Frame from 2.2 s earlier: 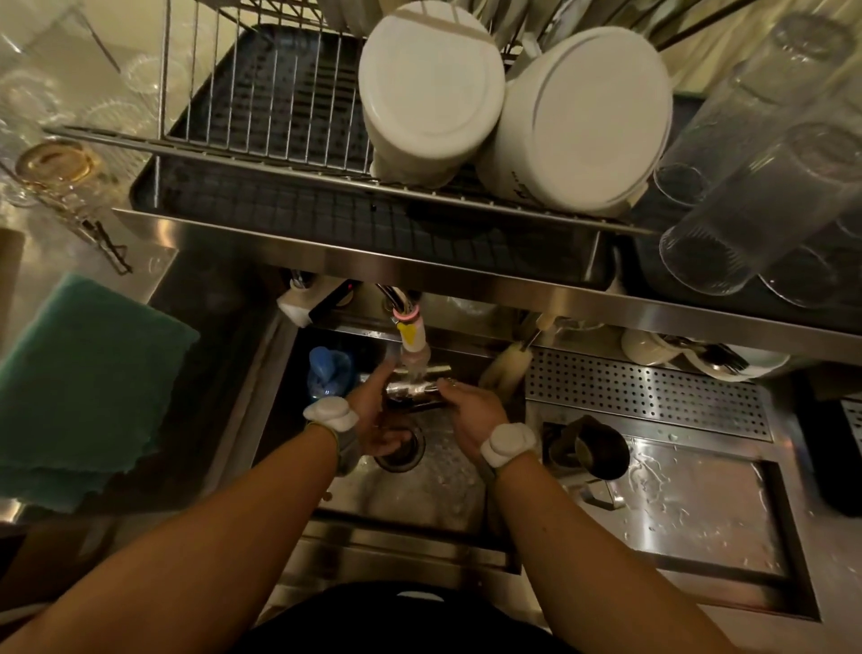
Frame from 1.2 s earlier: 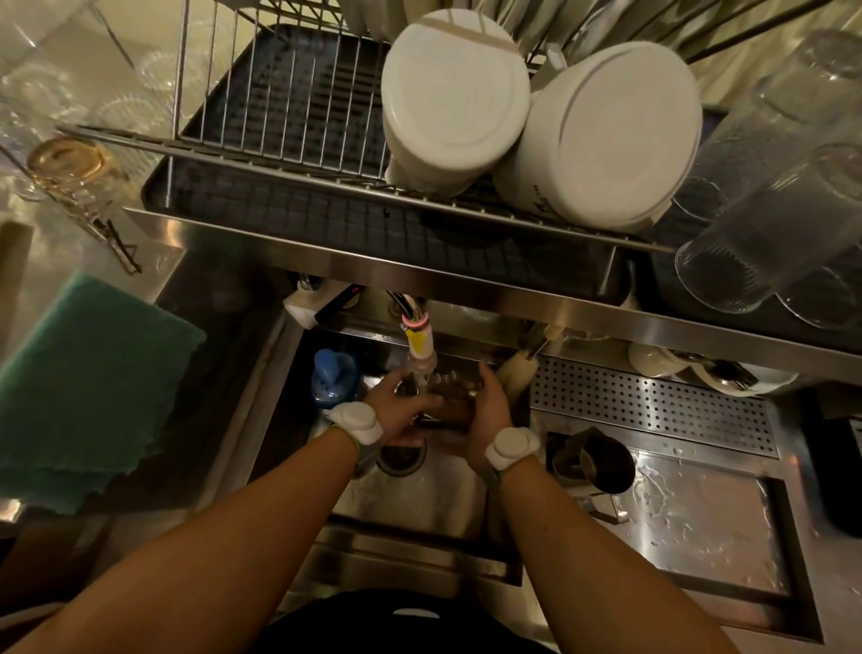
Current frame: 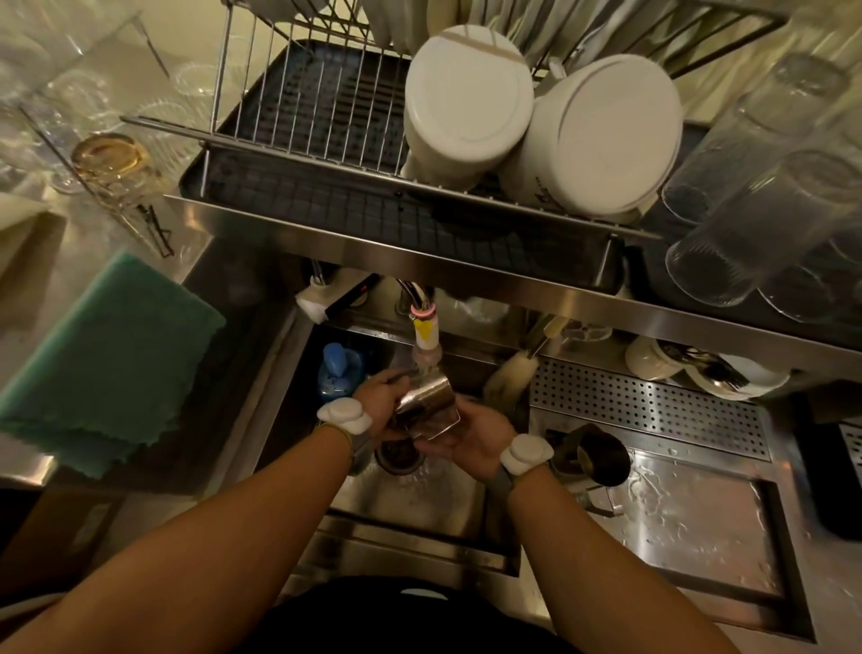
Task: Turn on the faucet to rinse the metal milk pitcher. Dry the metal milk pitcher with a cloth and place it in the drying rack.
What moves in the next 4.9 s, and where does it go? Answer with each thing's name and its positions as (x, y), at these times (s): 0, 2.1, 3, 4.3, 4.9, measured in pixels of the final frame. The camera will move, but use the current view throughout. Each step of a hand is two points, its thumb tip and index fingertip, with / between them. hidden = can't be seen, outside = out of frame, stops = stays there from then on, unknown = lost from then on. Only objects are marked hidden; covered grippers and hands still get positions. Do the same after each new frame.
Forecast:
small steel milk pitcher: (427, 403) (425, 393) (406, 437) (397, 455) (436, 486)
teal cloth: (114, 364) (114, 364) (114, 364) (167, 284) (397, 430)
right hand: (452, 398)/(430, 401) (446, 396)/(451, 415) (442, 446)/(433, 451) (399, 448)/(418, 431) (431, 457)/(419, 473)

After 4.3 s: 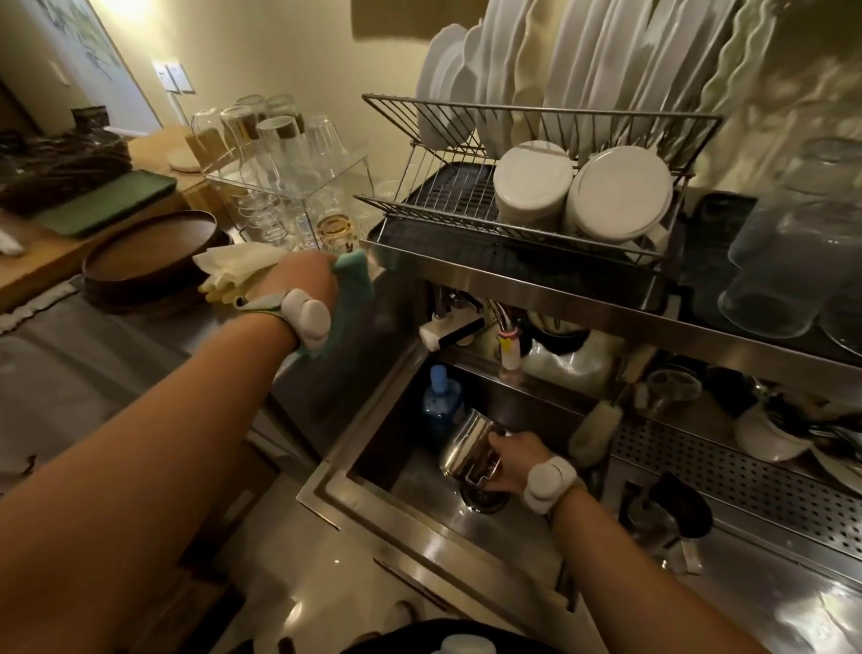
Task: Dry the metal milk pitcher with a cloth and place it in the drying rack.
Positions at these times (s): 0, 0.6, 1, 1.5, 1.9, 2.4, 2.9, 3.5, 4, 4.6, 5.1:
small steel milk pitcher: (470, 448) (495, 468) (512, 489) (535, 493) (548, 487) (578, 456) (571, 437) (568, 421) (555, 471) (501, 384) (447, 235)
teal cloth: (349, 286) (471, 421) (491, 460) (504, 465) (517, 461) (533, 462) (558, 476) (527, 434) (541, 407) (481, 441) (413, 267)
left hand: (326, 273)/(329, 273) (490, 460)/(482, 434) (498, 432)/(486, 428) (512, 449)/(503, 427) (567, 429)/(545, 434) (558, 391)/(571, 406) (525, 408)/(538, 412) (514, 408)/(502, 417) (569, 412)/(542, 411) (478, 367)/(494, 378) (408, 208)/(395, 243)
right hand: (472, 437)/(492, 437) (496, 447)/(483, 455) (527, 479)/(515, 496) (552, 484)/(546, 511) (582, 471)/(566, 486) (618, 433)/(585, 462) (614, 430)/(594, 466) (587, 450)/(584, 482) (564, 455)/(555, 481) (541, 378)/(513, 379) (470, 234)/(458, 262)

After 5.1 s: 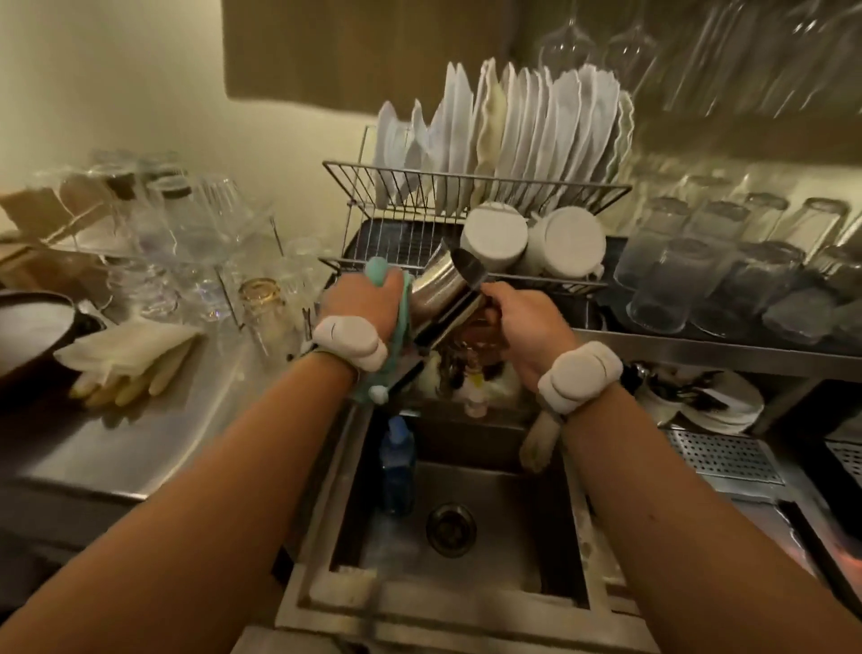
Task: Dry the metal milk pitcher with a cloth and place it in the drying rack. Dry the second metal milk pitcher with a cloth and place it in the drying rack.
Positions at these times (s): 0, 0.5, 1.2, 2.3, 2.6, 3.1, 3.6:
small steel milk pitcher: (446, 290) (427, 201) (421, 227) (422, 239) stops
steel milk pitcher: (637, 484) (637, 484) (637, 484) (637, 484) (625, 495) (560, 444) hidden
teal cloth: (391, 324) (385, 241) (365, 280) (480, 532) (491, 515) (470, 506) (410, 514)
left hand: (396, 269)/(378, 303) (407, 238)/(408, 208) (411, 237)/(400, 243) (469, 492)/(487, 506) (486, 470)/(503, 489) (456, 476)/(479, 475) (407, 486)/(414, 484)
right hand: (475, 287)/(472, 313) (456, 188)/(448, 225) (430, 223)/(447, 244) (638, 524)/(638, 529) (634, 509)/(627, 525) (568, 439)/(575, 459) (517, 440)/(522, 439)

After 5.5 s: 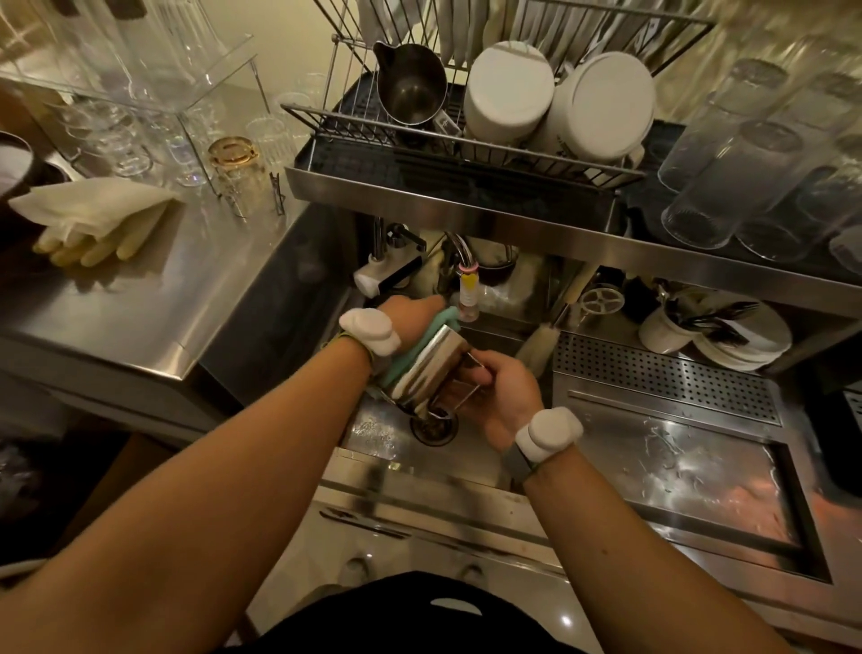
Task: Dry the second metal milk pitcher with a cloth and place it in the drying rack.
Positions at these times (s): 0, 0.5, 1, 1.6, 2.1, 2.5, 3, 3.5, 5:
steel milk pitcher: (431, 369) (464, 394) (461, 344) (419, 320) (417, 291) (407, 280) (309, 100) outside hidden
teal cloth: (422, 344) (437, 353) (442, 402) (407, 362) (391, 338) (375, 249) (259, 127) outside (125, 88)
left hand: (440, 320)/(432, 316) (464, 314)/(475, 320) (409, 341)/(435, 339) (362, 321)/(390, 330) (347, 310)/(349, 320) (375, 245)/(383, 258) (257, 13)/(270, 33) outside outside
right hand: (470, 356)/(464, 366) (492, 332)/(468, 342) (501, 316)/(484, 327) (453, 346)/(427, 358) (434, 321)/(423, 349) (420, 300)/(413, 332) (327, 81)/(338, 148) (301, 31)/(319, 80) outside

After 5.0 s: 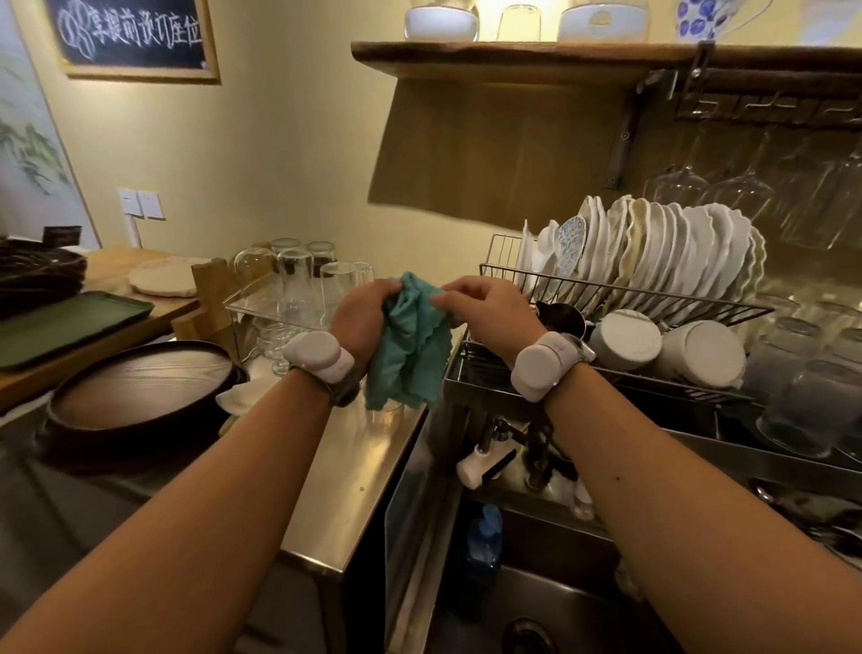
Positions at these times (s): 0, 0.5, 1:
teal cloth: (408, 342) (408, 351) (408, 482)
left hand: (396, 279)/(413, 293) (315, 285)/(333, 315) (413, 422)/(401, 439)
right hand: (434, 295)/(432, 300) (466, 283)/(467, 297) (515, 476)/(523, 492)

